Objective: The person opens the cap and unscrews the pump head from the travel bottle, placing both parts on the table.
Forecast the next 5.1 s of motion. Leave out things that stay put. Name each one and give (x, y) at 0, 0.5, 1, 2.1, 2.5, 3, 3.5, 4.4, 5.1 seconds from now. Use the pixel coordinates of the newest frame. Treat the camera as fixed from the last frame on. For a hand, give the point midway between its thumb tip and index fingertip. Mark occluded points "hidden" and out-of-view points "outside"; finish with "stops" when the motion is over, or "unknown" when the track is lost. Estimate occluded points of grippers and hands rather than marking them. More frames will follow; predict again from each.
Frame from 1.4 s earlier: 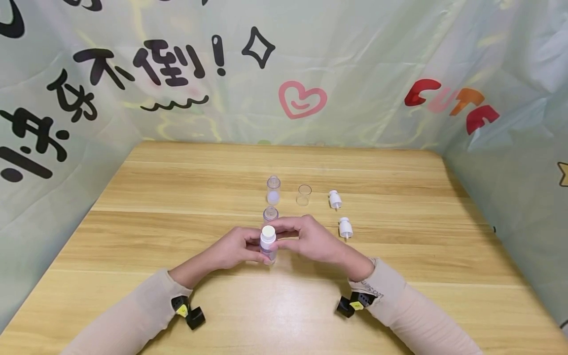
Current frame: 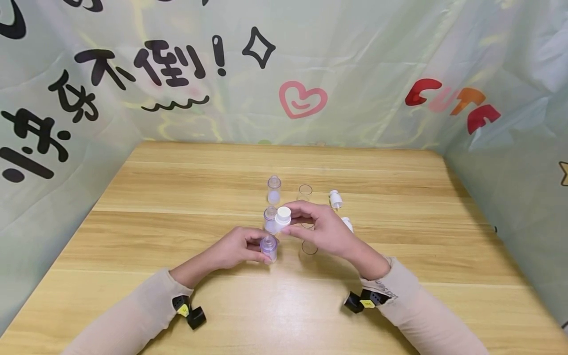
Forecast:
white pump head: (282, 219) (293, 214) (303, 215) (325, 228) (332, 234) (337, 242) (345, 247) (352, 249) (346, 252)
right hand: (286, 223) (297, 218) (307, 219) (330, 231) (338, 238) (344, 246) (352, 248) (357, 252) (359, 257)

